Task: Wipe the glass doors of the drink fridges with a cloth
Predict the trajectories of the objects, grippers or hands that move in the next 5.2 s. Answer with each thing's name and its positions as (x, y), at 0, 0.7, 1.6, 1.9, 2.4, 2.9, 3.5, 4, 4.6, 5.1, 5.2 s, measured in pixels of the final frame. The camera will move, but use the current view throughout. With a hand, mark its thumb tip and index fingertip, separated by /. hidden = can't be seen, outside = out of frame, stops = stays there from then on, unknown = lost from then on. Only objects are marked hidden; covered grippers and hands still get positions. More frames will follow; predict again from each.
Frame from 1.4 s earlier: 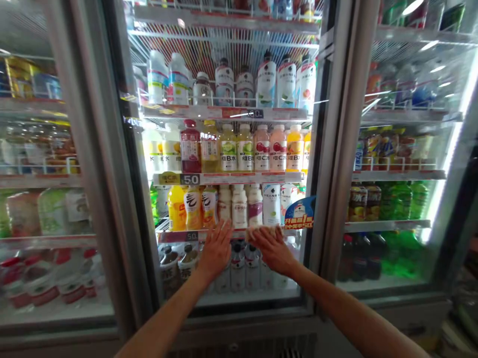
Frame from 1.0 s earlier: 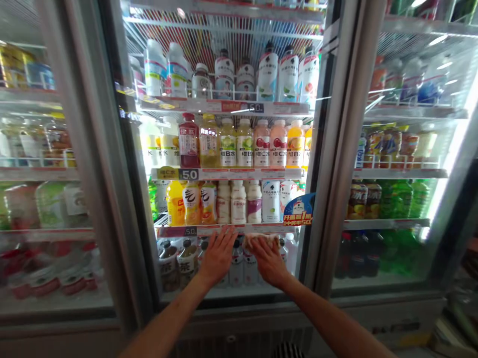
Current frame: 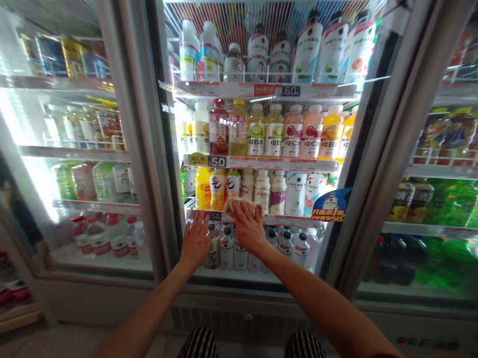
small beige cloth: (242, 209) (221, 196) (197, 227) (217, 233) (280, 200) (304, 210) (327, 173) (288, 161) (303, 91) (273, 14) (257, 1)
left hand: (207, 235)/(209, 217) (195, 222)/(191, 204) (168, 227)/(167, 206) (184, 231)/(186, 212) (226, 225)/(230, 206) (246, 216)/(254, 199) (244, 204)/(251, 188) (222, 176)/(222, 160) (214, 131)/(208, 113) (193, 44)/(178, 8) (192, 23)/outside
right hand: (241, 233)/(231, 217) (222, 220)/(210, 205) (197, 240)/(182, 231) (221, 240)/(204, 229) (275, 221)/(265, 207) (305, 217)/(295, 204) (307, 194)/(309, 177) (279, 170)/(275, 154) (274, 114)/(284, 88) (259, 43)/outside (249, 31)/outside

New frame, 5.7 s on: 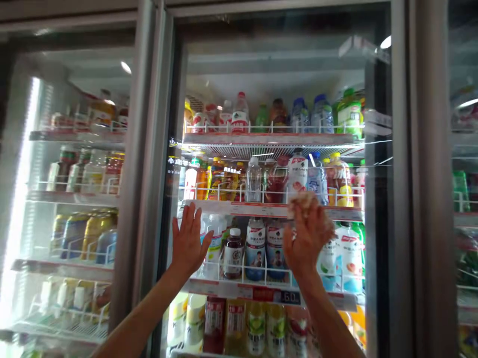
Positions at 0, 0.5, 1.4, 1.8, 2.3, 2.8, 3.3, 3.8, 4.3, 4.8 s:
small beige cloth: (310, 214) (255, 191) (256, 183) (278, 177) (294, 185) (234, 180) (175, 183) (243, 215) (291, 212) (341, 183)
left hand: (211, 230)/(201, 209) (207, 218)/(203, 195) (253, 192)/(260, 169) (276, 191)/(285, 170) (289, 200)/(303, 184) (242, 194)/(249, 175) (207, 204)/(206, 181) (242, 225)/(255, 210) (294, 225)/(313, 213) (359, 213)/(375, 192)
right hand: (276, 225)/(284, 204) (243, 205)/(243, 183) (283, 199)/(291, 178) (309, 185)/(323, 164) (318, 192)/(329, 169) (317, 199)/(326, 178) (315, 210)/(328, 190) (319, 211)/(331, 191) (340, 216)/(350, 192) (420, 231)/(436, 203)

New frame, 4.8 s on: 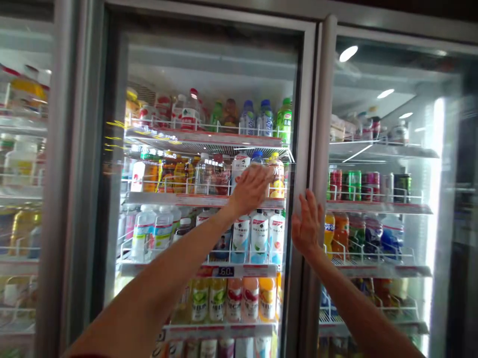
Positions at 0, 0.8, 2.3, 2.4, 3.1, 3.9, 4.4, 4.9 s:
small beige cloth: (257, 179) (179, 194) (172, 228) (176, 232) (245, 232) (244, 256) (151, 204) (134, 278)
left hand: (267, 202)/(277, 187) (192, 221)/(199, 206) (166, 235)/(177, 224) (172, 233)/(183, 223) (237, 235)/(253, 230) (238, 262)/(256, 258) (152, 240)/(162, 225) (128, 280)/(144, 276)
right hand: (295, 214)/(301, 195) (230, 218)/(227, 199) (205, 240)/(202, 221) (211, 240)/(208, 221) (267, 232)/(266, 214) (279, 241)/(281, 222) (200, 248)/(201, 228) (173, 266)/(174, 244)

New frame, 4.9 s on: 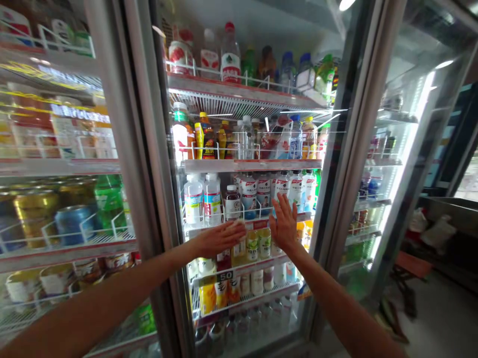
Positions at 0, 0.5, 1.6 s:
small beige cloth: (235, 232) (234, 185) (308, 187)
left hand: (229, 234)/(244, 229) (233, 205)/(246, 193) (218, 200)/(216, 181)
right hand: (272, 216)/(272, 199) (290, 203)/(291, 187) (294, 188)/(300, 175)

